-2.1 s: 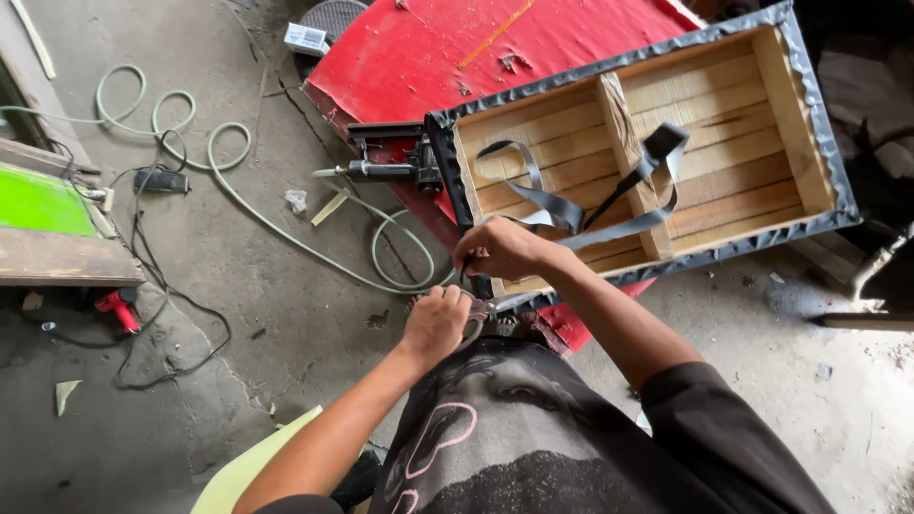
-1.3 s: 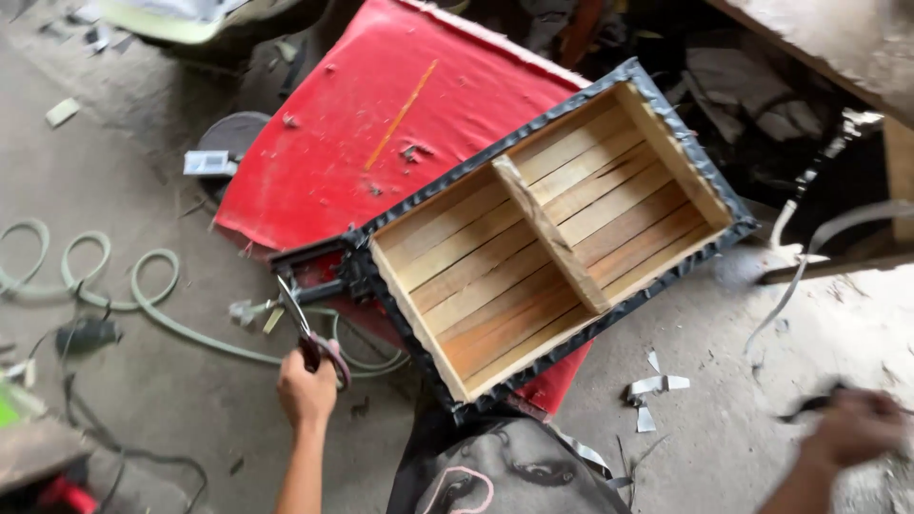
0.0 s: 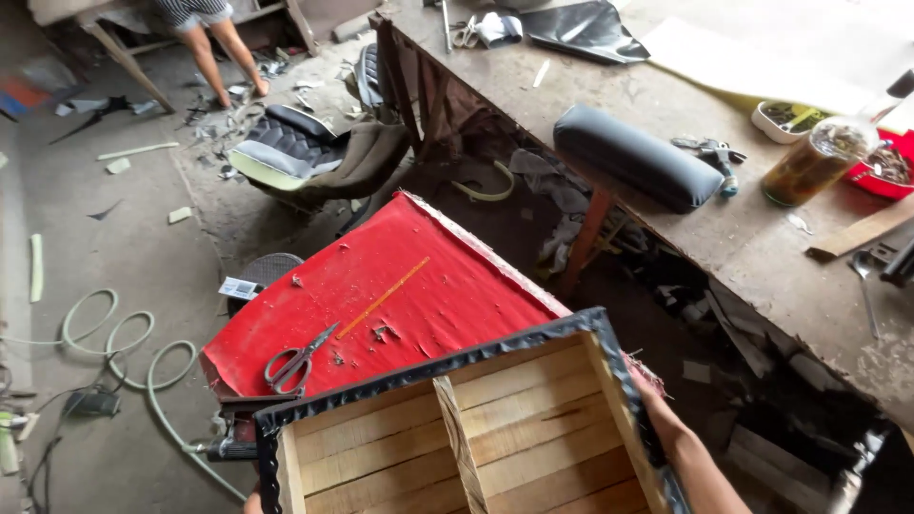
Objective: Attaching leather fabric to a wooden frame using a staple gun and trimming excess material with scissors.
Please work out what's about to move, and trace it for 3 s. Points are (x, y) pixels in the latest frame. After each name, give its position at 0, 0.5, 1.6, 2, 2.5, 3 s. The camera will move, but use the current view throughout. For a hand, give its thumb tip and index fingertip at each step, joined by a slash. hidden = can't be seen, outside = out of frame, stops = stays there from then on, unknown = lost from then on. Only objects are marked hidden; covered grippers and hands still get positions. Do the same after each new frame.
wooden frame cushion covered in black leather: (460, 450) (525, 447) (513, 467) (511, 473) (512, 456) (503, 455)
right hand: (630, 366)/(614, 361) (723, 402)/(696, 417) (606, 343)/(627, 337) (622, 347)/(635, 351) (633, 343)/(644, 351) (601, 415)/(622, 384)

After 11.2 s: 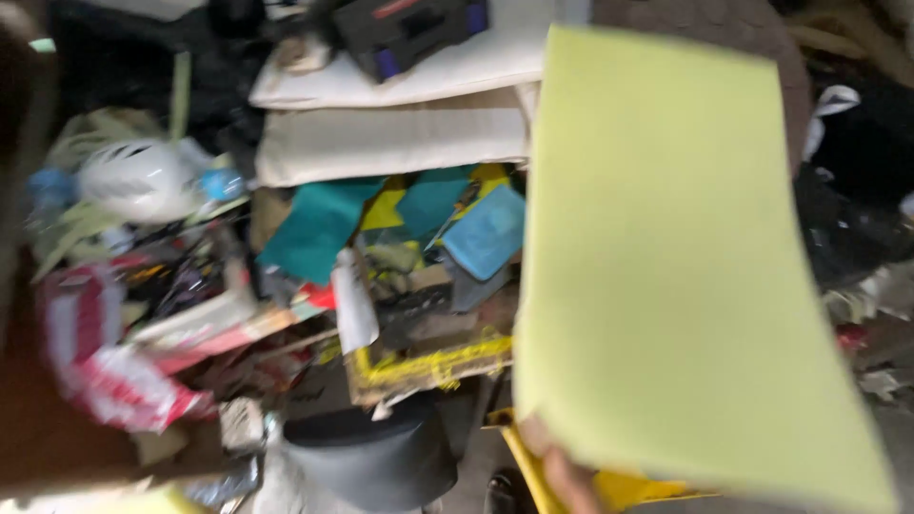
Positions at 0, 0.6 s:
right hand: (598, 428)/(571, 401) outside

